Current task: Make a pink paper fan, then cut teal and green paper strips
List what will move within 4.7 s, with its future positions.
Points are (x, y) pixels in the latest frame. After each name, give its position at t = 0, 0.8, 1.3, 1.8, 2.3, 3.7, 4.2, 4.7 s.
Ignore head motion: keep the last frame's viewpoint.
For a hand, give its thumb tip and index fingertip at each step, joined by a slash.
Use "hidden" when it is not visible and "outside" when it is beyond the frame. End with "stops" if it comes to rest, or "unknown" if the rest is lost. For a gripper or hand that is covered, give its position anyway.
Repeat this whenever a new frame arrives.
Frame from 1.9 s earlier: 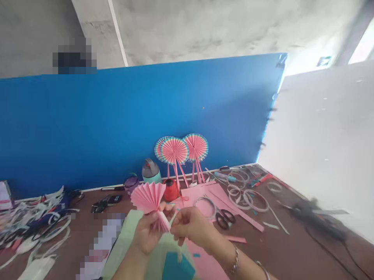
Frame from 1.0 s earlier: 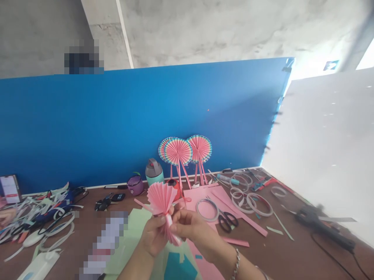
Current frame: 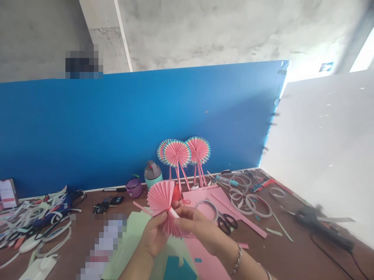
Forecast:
pink pleated paper fan: (167, 208) (180, 210) (180, 212) (181, 213) stops
left hand: (168, 211)/(173, 207) (183, 218)/(183, 212) (182, 218)/(182, 219) (180, 219)/(183, 221) (180, 219)/(182, 218) (177, 217)/(182, 221) stops
right hand: (174, 218)/(174, 220) (185, 214)/(184, 214) (194, 210)/(184, 208) (204, 212)/(190, 211) (202, 208)/(193, 202) (186, 214)/(184, 222) stops

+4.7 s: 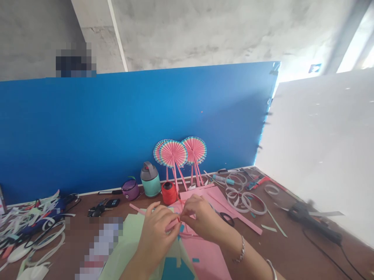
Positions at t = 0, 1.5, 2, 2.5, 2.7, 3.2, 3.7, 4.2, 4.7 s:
pink pleated paper fan: (178, 215) (179, 216) (171, 213) (170, 209) (170, 208) (170, 209) (171, 209) (178, 213) (182, 218)
long folded pink paper strip: (193, 236) (193, 236) (193, 236) (193, 236) (193, 236) (221, 241) (224, 225) (229, 203) (224, 205)
curled tape backing strip: hidden (181, 217) (208, 177) (202, 223) (198, 249) stops
left hand: (176, 219)/(180, 223) (177, 220)/(180, 224) (169, 214)/(172, 215) (166, 211)/(168, 214) (165, 210)/(168, 213) (166, 211)/(168, 214) (166, 212)/(169, 214) (173, 217)/(178, 218) (177, 220)/(182, 222)
right hand: (183, 215)/(183, 223) (186, 218)/(185, 222) (213, 181)/(213, 186) unknown

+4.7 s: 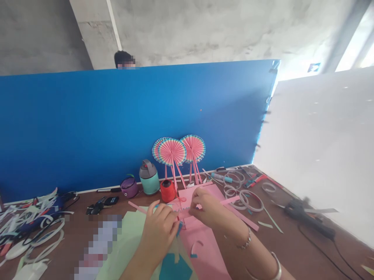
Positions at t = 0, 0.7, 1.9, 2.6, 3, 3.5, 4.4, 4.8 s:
pink pleated paper fan: (180, 215) (182, 216) (183, 216) (182, 219) (181, 218) (175, 222) (170, 213) (172, 213)
long folded pink paper strip: (222, 202) (223, 202) (232, 204) (210, 218) (210, 218) (207, 187) (193, 184) (177, 173)
left hand: (176, 217)/(181, 219) (177, 218)/(184, 219) (178, 221)/(185, 223) (174, 221)/(181, 225) (172, 220)/(179, 221) (172, 212)/(176, 212) (165, 205)/(167, 204) (167, 203)/(168, 197)
right hand: (193, 209)/(193, 216) (194, 209)/(194, 214) (193, 214)/(200, 217) (191, 216)/(204, 216) (196, 214)/(209, 217) (180, 212)/(175, 206) (191, 197)/(187, 190) (184, 204)/(178, 198)

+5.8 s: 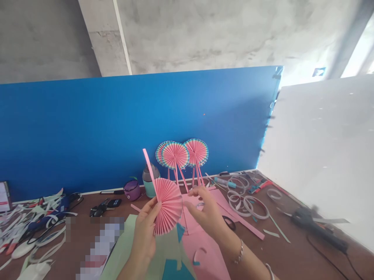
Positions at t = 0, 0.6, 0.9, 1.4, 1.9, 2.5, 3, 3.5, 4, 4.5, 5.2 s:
pink pleated paper fan: (167, 206) (175, 214) (176, 214) (176, 215) (171, 211) (183, 249) (187, 251) (192, 254) stops
long folded pink paper strip: (150, 171) (164, 173) (165, 173) (168, 171) (166, 172) (209, 201) (245, 234) (228, 218) stops
thin roll of double-sided tape: (204, 214) (204, 214) (204, 214) (204, 214) (204, 214) (204, 214) (204, 214) (204, 212) (195, 203) (185, 200) (183, 206)
left hand: (162, 202)/(160, 197) (175, 208)/(174, 202) (175, 209)/(175, 203) (176, 210)/(174, 205) (169, 207)/(168, 202) (179, 235)/(188, 223) (172, 225)/(177, 226) (171, 224)/(177, 220) (175, 219)/(181, 212) (178, 219)/(183, 207) (169, 207)/(168, 209)
right hand: (187, 203)/(187, 202) (182, 213)/(179, 215) (182, 213)/(181, 216) (183, 212)/(183, 217) (205, 190)/(201, 189) (193, 225)/(184, 225) (196, 236)/(193, 235) (204, 217)/(201, 222) (200, 211)/(198, 212) (187, 210)/(186, 213) (187, 210)/(185, 217)

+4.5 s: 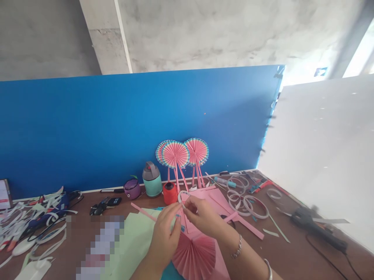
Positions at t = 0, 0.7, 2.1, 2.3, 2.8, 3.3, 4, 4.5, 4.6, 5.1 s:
pink pleated paper fan: (194, 255) (194, 255) (194, 255) (194, 255) (194, 255) (194, 255) (193, 256) (194, 256) (193, 253) (184, 223)
long folded pink paper strip: (227, 219) (227, 219) (227, 219) (227, 219) (227, 219) (227, 219) (224, 222) (226, 219) (230, 216) (253, 223)
thin roll of double-sided tape: (185, 199) (183, 205) (181, 205) (180, 203) (203, 209) (204, 209) stops
left hand: (178, 218)/(183, 206) (169, 206)/(168, 208) (167, 211)/(168, 212) (162, 213)/(165, 214) (174, 212)/(175, 216) (171, 210)/(168, 195) (175, 238)/(177, 219) (173, 241)/(180, 214) (171, 235)/(179, 210) (169, 221)/(178, 207)
right hand: (187, 209)/(186, 212) (187, 209)/(185, 216) (189, 208)/(188, 220) (191, 201)/(192, 213) (201, 209)/(192, 204) (193, 217)/(188, 217) (201, 251)/(187, 233) (201, 245)/(185, 227) (203, 242)/(187, 225) (206, 224)/(194, 210)

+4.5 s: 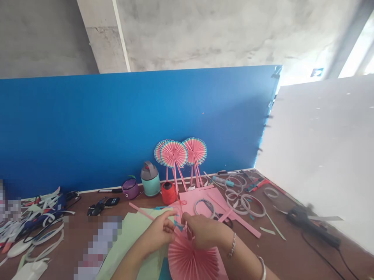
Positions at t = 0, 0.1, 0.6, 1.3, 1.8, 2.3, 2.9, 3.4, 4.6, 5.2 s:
pink pleated paper fan: (192, 255) (191, 252) (182, 222) (181, 215) (180, 216) (179, 217) (180, 218) (181, 219) (182, 208) (181, 207)
long folded pink paper strip: (223, 218) (227, 215) (249, 221) (240, 218) (241, 225) (243, 233) (244, 235) (249, 241) (252, 247) (229, 219)
left hand: (171, 240)/(178, 214) (170, 235)/(178, 209) (167, 220)/(176, 206) (176, 214)/(176, 214) (178, 219)/(181, 211) (178, 222)/(183, 212) (178, 223)/(183, 212) (182, 222)/(183, 213) (175, 215)/(175, 210) (172, 215)/(172, 208)
right hand: (199, 243)/(184, 226) (201, 241)/(186, 225) (204, 223)/(192, 209) (193, 211)/(188, 207) (188, 218)/(188, 226) (187, 219)/(186, 226) (187, 220)/(186, 227) (188, 221)/(185, 228) (190, 217)/(186, 218) (190, 215)/(185, 215)

